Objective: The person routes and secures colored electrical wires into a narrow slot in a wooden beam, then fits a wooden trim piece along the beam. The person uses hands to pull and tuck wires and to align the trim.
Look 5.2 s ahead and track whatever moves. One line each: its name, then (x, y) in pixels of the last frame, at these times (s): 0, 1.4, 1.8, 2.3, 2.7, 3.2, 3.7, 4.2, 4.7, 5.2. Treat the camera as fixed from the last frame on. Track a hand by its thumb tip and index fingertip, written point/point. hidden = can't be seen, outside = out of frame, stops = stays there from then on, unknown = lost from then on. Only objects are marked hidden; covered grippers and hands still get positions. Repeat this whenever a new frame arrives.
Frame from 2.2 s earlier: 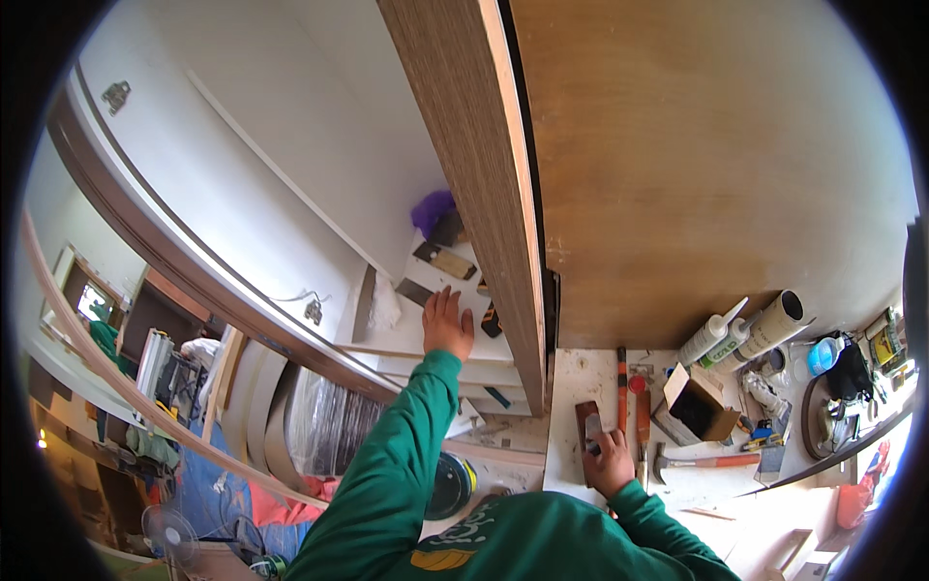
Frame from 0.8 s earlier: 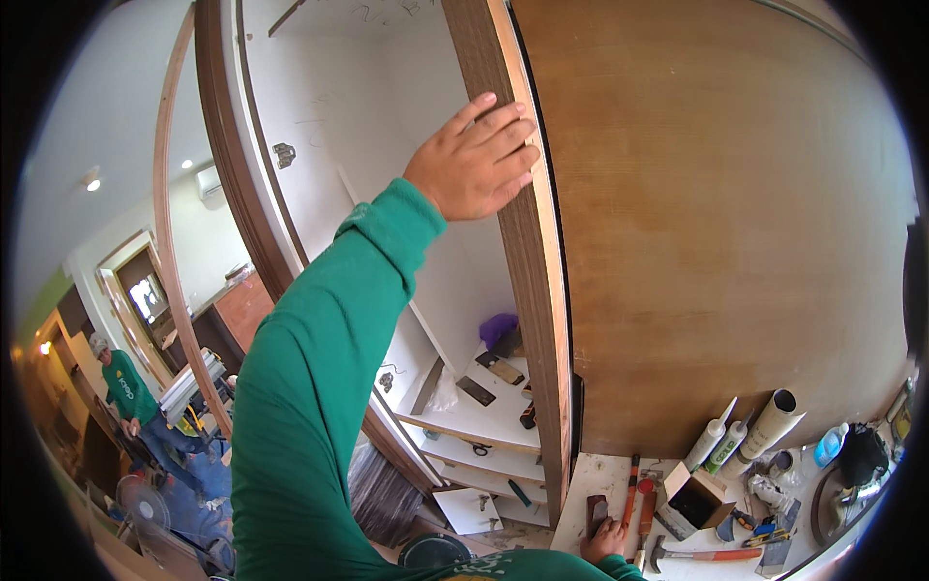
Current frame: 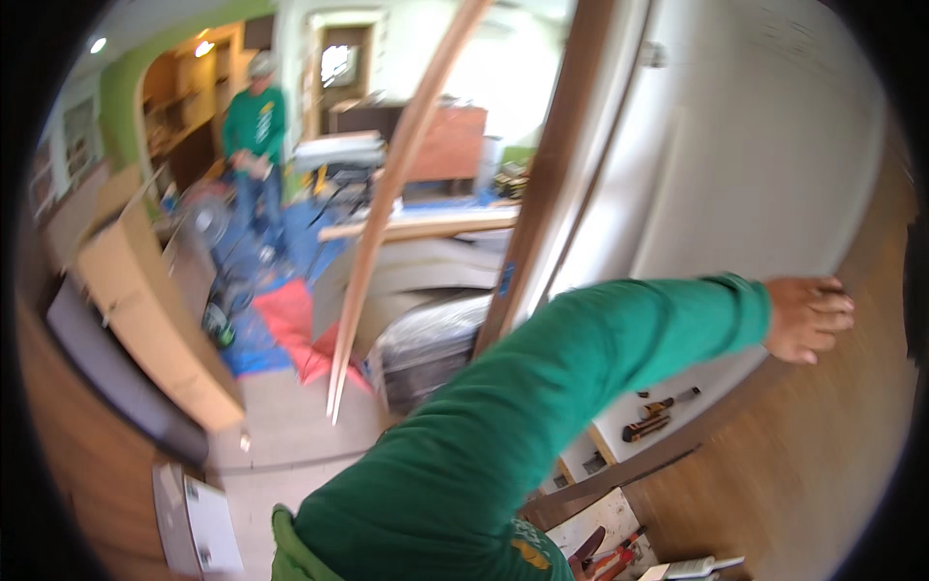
wooden hand plane: (585, 550) (592, 535) (590, 538) (628, 532) (890, 334) (904, 226) (900, 239) (899, 239) (898, 236) (889, 257)
left hand: (812, 361)/(828, 339) (821, 350)/(844, 313) (821, 350)/(845, 314) (810, 345)/(839, 297) (806, 315)/(812, 270) (808, 321)/(814, 282) stops
right hand: (582, 542)/(594, 539) (603, 525)/(599, 520) (603, 528)/(598, 522) (646, 533)/(636, 525) (903, 318)/(884, 318) unknown

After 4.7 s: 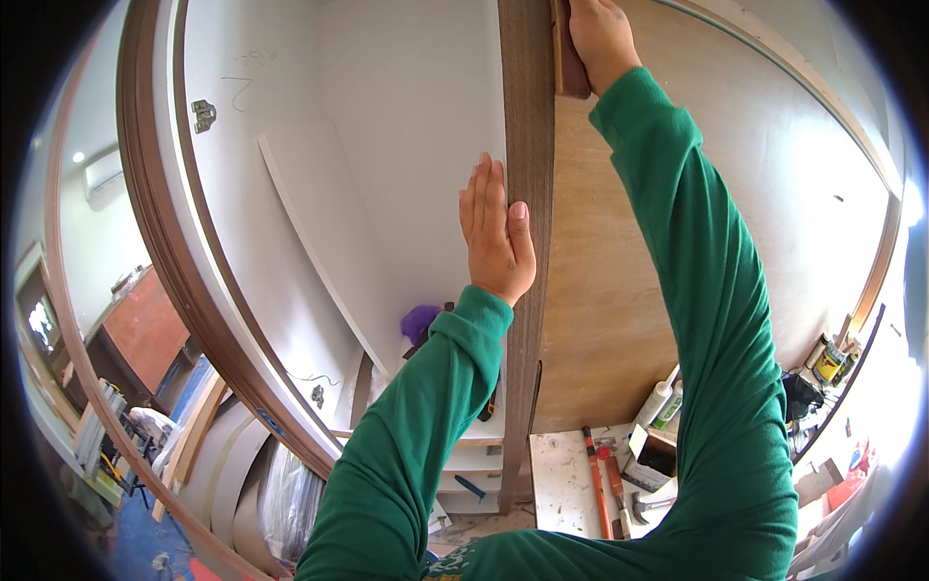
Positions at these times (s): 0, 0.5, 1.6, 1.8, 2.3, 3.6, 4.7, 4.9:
wooden hand plane: (569, 36) (571, 63) (571, 96) (571, 162) (570, 203) (565, 242) (545, 410) (551, 454)
right hand: outside/(553, 4) (562, 14)/(555, 40) (571, 59)/(572, 95) (577, 108)/(568, 137) (576, 161)/(564, 185) (567, 213)/(562, 210) (541, 400)/(544, 393) (547, 456)/(551, 442)

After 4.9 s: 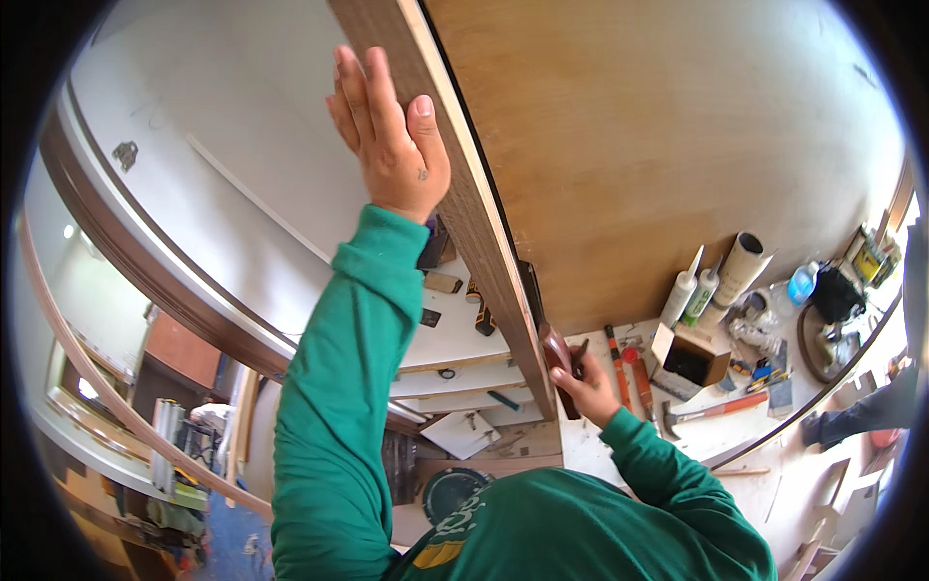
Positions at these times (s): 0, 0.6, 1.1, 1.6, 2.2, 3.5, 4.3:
wooden hand plane: (560, 369) (588, 410) (597, 414) (595, 410) (593, 416) (619, 422) (610, 420)
left hand: (420, 96)/(379, 51) (473, 266)/(492, 242) (378, 43)/(404, 11) outside unknown
right hand: (555, 372)/(561, 354) (586, 414)/(586, 398) (594, 416)/(593, 402) (593, 408)/(589, 401) (591, 415)/(588, 409) (638, 396)/(608, 405) (629, 396)/(599, 402)

